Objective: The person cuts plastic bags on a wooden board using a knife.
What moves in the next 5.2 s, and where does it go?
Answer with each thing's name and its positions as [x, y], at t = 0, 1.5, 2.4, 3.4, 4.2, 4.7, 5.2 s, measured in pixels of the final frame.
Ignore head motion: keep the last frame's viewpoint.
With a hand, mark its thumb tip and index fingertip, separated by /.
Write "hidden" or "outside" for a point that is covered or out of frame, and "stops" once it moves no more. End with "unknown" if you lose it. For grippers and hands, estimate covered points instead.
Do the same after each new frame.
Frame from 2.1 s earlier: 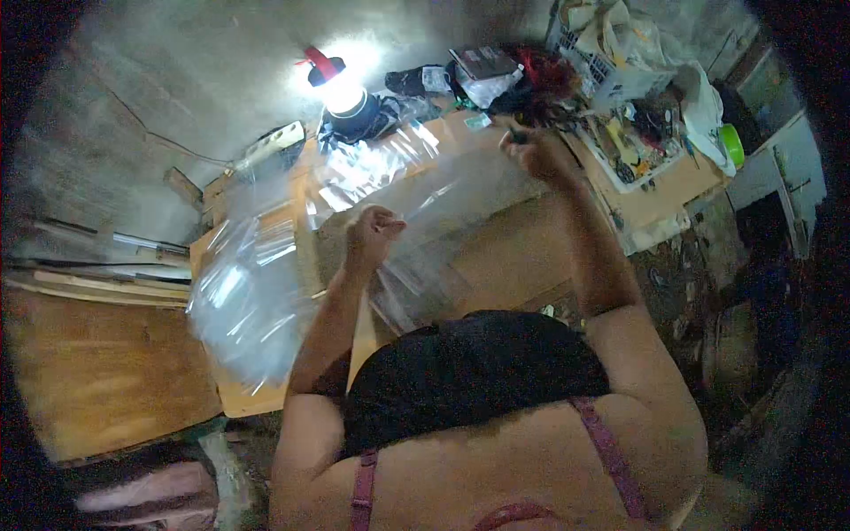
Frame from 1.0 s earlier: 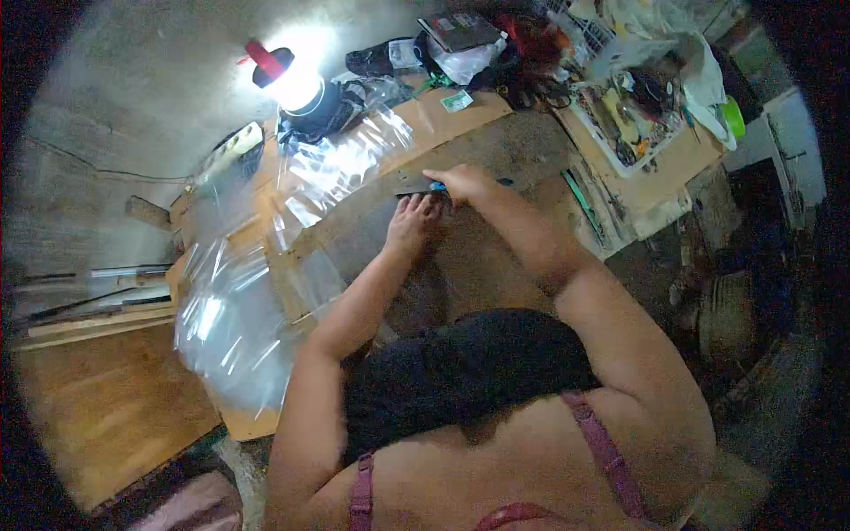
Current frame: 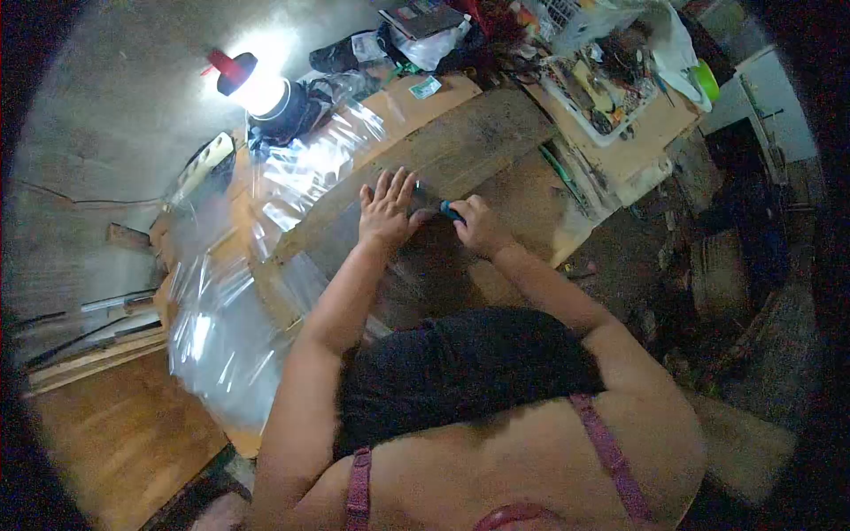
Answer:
knife with blue and black handle: [446, 208] [378, 186] [487, 162] [460, 209] [459, 205] [442, 196] [426, 192]
clear plastic bag: hidden [318, 259] [414, 254] [420, 254] [423, 250] [417, 247] [400, 248]
left hand: [420, 212]/[411, 175] [240, 283]/[245, 280] [403, 240]/[397, 238] [396, 238]/[396, 240] [409, 234]/[404, 235] [426, 222]/[389, 218] [411, 225]/[362, 232]
right hand: [458, 222]/[455, 204] [394, 199]/[390, 181] [511, 177]/[494, 155] [481, 210]/[467, 202] [480, 204]/[462, 199] [464, 191]/[449, 189] [444, 188]/[429, 190]

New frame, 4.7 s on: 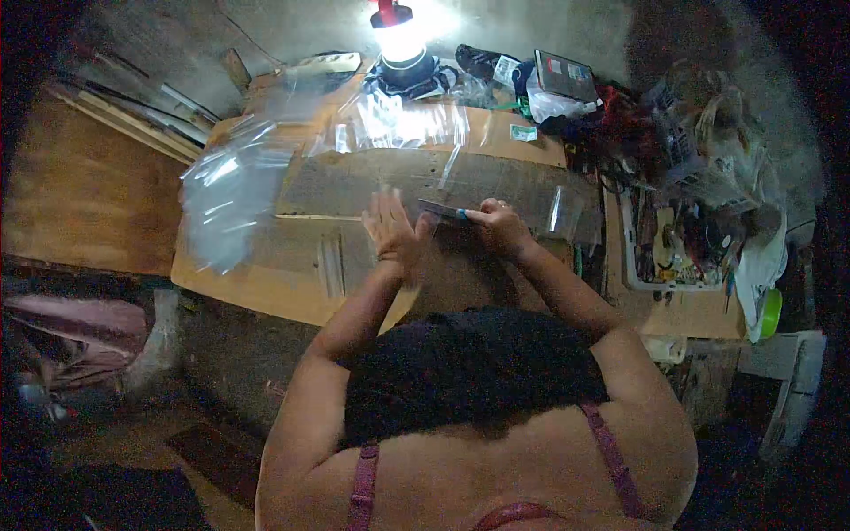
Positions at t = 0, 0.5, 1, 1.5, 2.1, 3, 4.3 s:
knife with blue and black handle: [461, 214] [452, 202] [434, 191] [369, 172] [384, 178] [397, 178] [394, 180]
clear plastic bag: [409, 232] [400, 227] [383, 221] [367, 216] [392, 232] [375, 225] [360, 216]
left hand: [430, 220]/[407, 195] [423, 218]/[383, 192] unknown
right hand: [481, 224]/[470, 213] [469, 211]/[456, 203] [450, 198]/[438, 189] [381, 176]/[373, 171] [397, 182]/[388, 174] [413, 185]/[401, 179] [410, 185]/[403, 181]

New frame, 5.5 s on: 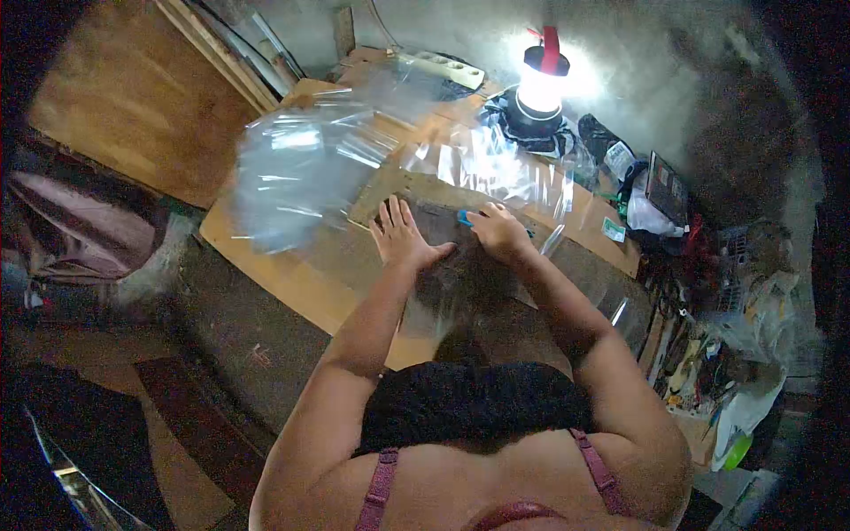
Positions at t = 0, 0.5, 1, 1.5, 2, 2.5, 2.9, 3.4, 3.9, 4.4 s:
knife with blue and black handle: [464, 216] [460, 216] [435, 191] [635, 326] [642, 344] [638, 325] [623, 299] [564, 279] [537, 287] [539, 299]
clear plastic bag: [432, 259] [430, 258] [424, 257] [306, 173] hidden hidden hidden hidden hidden hidden
clear plastic bag: [587, 283] [587, 283] [587, 283] [587, 283] [587, 283] [592, 291] [558, 279] [367, 162] [472, 266] [479, 270]
left hand: [448, 246]/[401, 199] [446, 247]/[425, 204] [429, 237]/[421, 206] [285, 129]/[281, 117] [579, 299]/[577, 295] [615, 361]/[626, 335] [556, 260]/[561, 249] [409, 146]/[402, 131] [467, 249]/[470, 244] [478, 248]/[474, 247]
right hand: [477, 228]/[471, 215] [474, 228]/[466, 214] [446, 202]/[441, 190] [619, 327]/[638, 320] [629, 340]/[652, 350] [613, 324]/[625, 318] [606, 304]/[606, 285] [561, 305]/[569, 278] [542, 307]/[545, 285] [546, 319]/[549, 293]

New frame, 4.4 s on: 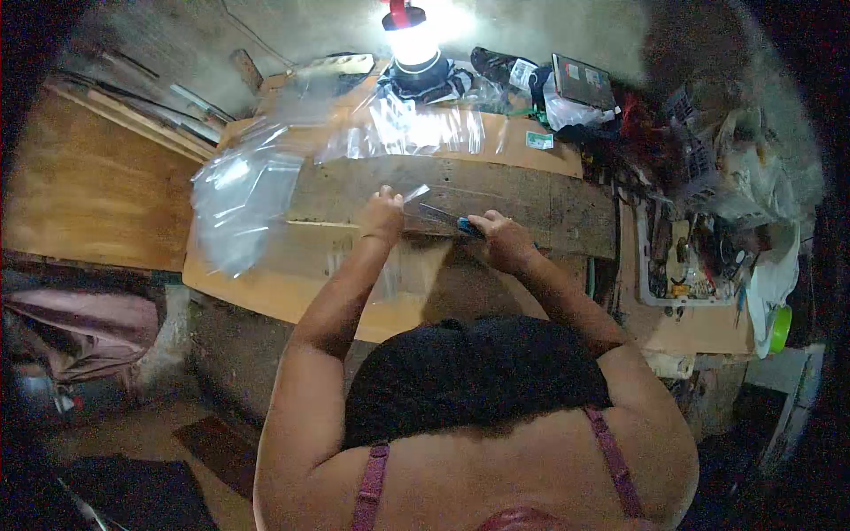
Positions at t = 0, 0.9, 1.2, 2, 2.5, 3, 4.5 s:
knife with blue and black handle: [464, 224] [462, 217] [476, 218] [471, 212] [469, 203] [405, 162] [398, 161]
left hand: [397, 202]/[395, 203] [418, 211]/[414, 211] [443, 222]/[428, 205] [436, 212]/[396, 180] [440, 215]/[387, 178] [419, 211]/[388, 181] [414, 225]/[372, 184]
right hand: [480, 241]/[472, 216] [474, 232]/[468, 215] [497, 234]/[487, 220] [489, 227]/[480, 217] [487, 216]/[480, 207] [418, 169]/[412, 161] [411, 167]/[409, 163]

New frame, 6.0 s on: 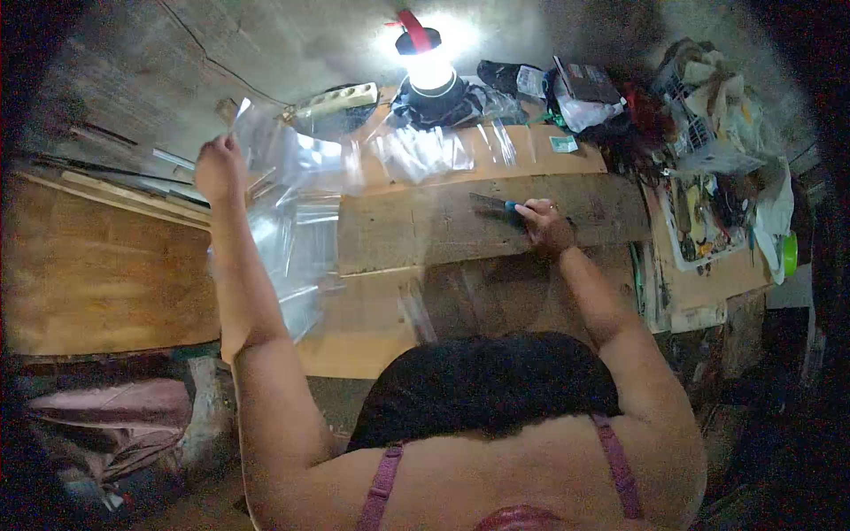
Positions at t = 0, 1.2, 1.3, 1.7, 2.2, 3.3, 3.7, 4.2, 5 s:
knife with blue and black handle: [511, 206] [518, 233] [519, 229] [530, 229] [527, 222] [468, 211] [431, 205] [472, 213] [432, 210]
clear plastic bag: [292, 149] [477, 252] [483, 252] [470, 248] [461, 247] [427, 249] [431, 259] [444, 253] [413, 253]
left hand: [229, 136]/[225, 140] [475, 245]/[470, 243] [492, 250]/[486, 248] [501, 242]/[456, 221] [508, 248]/[448, 221] [477, 241]/[425, 224] [443, 235]/[434, 226] [450, 235]/[414, 220] [430, 246]/[420, 229]
right hand: [527, 219]/[520, 207] [539, 243]/[526, 231] [540, 239]/[527, 227] [549, 237]/[537, 228] [544, 231]/[531, 221] [489, 218]/[473, 209] [453, 208]/[436, 201] [494, 218]/[478, 213] [451, 216]/[439, 210]

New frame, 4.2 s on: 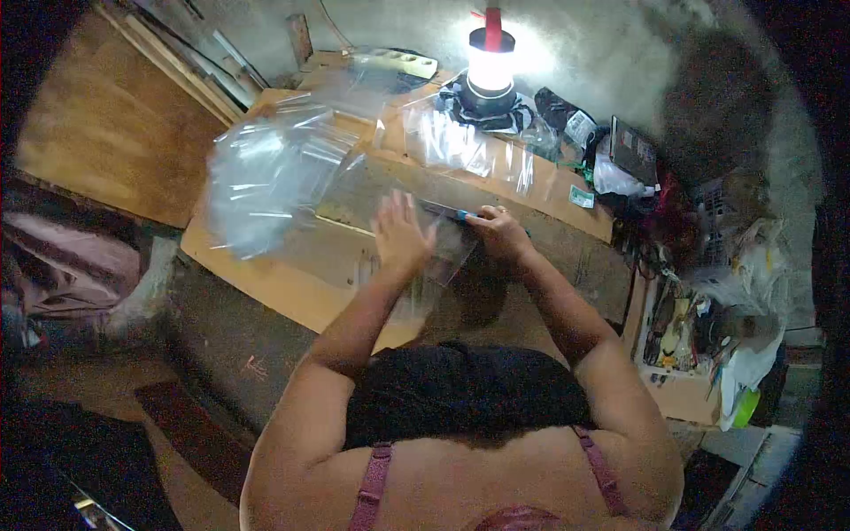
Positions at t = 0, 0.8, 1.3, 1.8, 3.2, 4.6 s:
knife with blue and black handle: [462, 215] [427, 195] [441, 206] [430, 190] [484, 210] [491, 245]
clear plastic bag: [418, 239] [391, 226] [417, 249] [411, 242] hidden hidden
clear plastic bag: hidden hidden hidden hidden [342, 70] [438, 244]
left hand: [432, 225]/[406, 195] [410, 228]/[408, 208] [445, 260]/[442, 248] [435, 254]/[429, 242] [303, 42]/[296, 46] [470, 260]/[462, 256]
right hand: [481, 230]/[468, 218] [442, 209]/[434, 198] [459, 224]/[448, 208] [446, 204]/[436, 190] [496, 230]/[490, 215] [505, 265]/[499, 248]

